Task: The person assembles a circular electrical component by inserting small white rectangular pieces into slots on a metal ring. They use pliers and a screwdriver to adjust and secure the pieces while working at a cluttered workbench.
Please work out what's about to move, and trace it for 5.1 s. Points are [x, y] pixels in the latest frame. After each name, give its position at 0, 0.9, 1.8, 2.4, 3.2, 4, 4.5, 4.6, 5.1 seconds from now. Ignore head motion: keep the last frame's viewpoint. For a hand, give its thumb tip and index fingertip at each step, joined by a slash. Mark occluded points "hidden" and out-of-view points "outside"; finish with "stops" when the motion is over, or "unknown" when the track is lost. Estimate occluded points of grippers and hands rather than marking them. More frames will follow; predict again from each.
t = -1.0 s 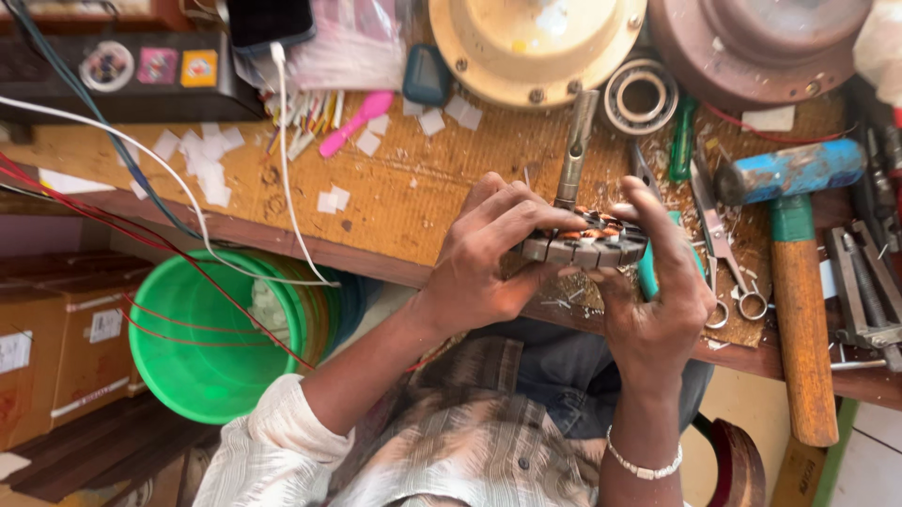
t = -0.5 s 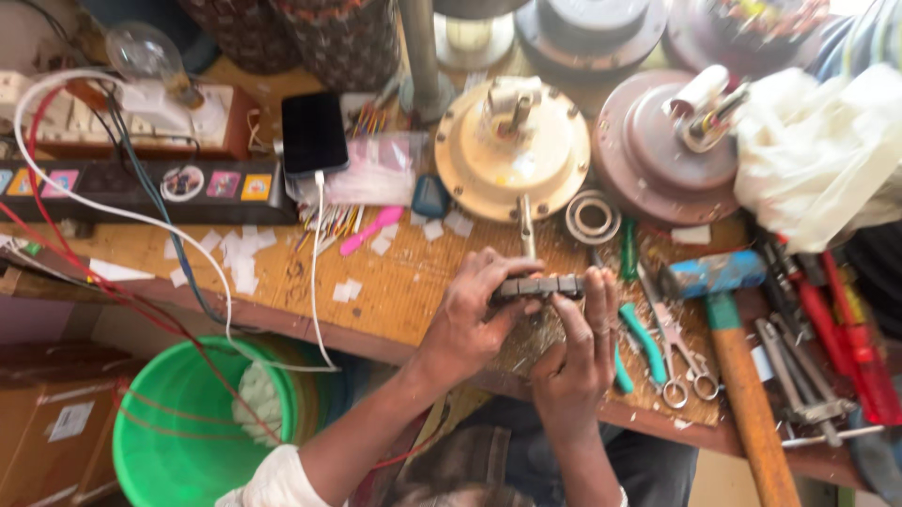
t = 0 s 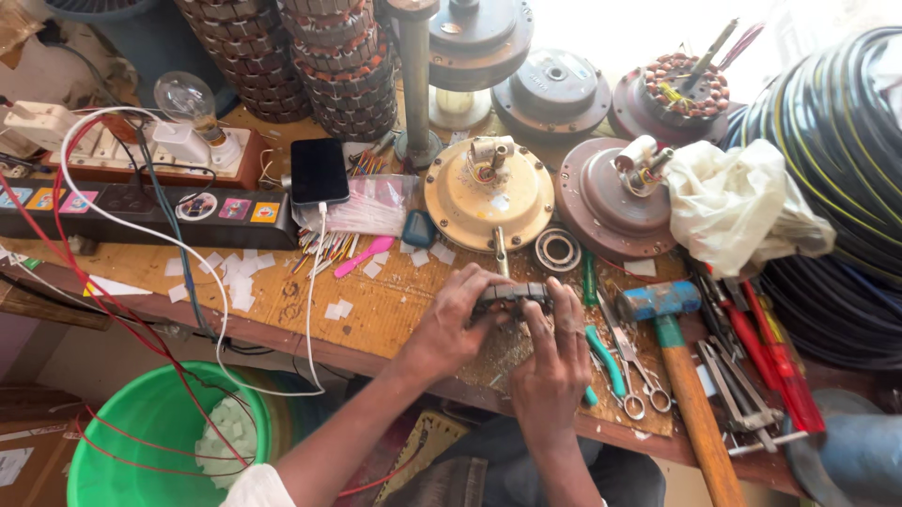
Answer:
green-handled screwdriver: [589, 282] [589, 282] [652, 264] [571, 275] [562, 297] [565, 283] [551, 305] [551, 307] [613, 291]
left hand: [502, 315]/[510, 284] [496, 300]/[501, 271] [495, 305]/[498, 274] [500, 308]/[504, 273] [502, 308]/[505, 274] [514, 312]/[524, 274] [511, 305]/[518, 278] [510, 308]/[515, 281] [520, 310]/[515, 275]
right hand: [543, 342]/[530, 304] [655, 380]/[636, 343] [634, 276]/[657, 260] [559, 283]/[620, 236] [557, 296]/[601, 266] [551, 284]/[587, 256] [534, 296]/[574, 279] [533, 302]/[572, 277] [614, 305]/[636, 273]

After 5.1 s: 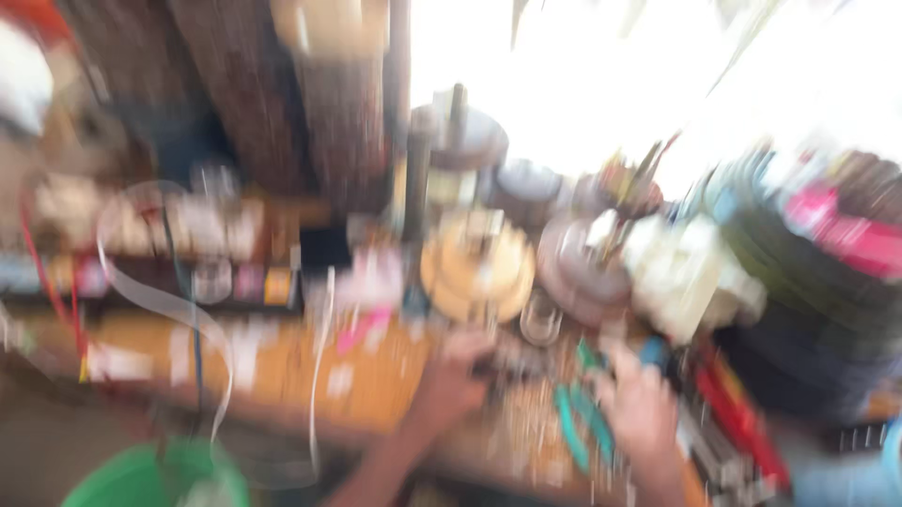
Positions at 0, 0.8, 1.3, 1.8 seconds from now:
right hand: [591, 370]/[607, 341] [562, 391]/[557, 376] [563, 397]/[559, 384] [559, 402]/[555, 389]

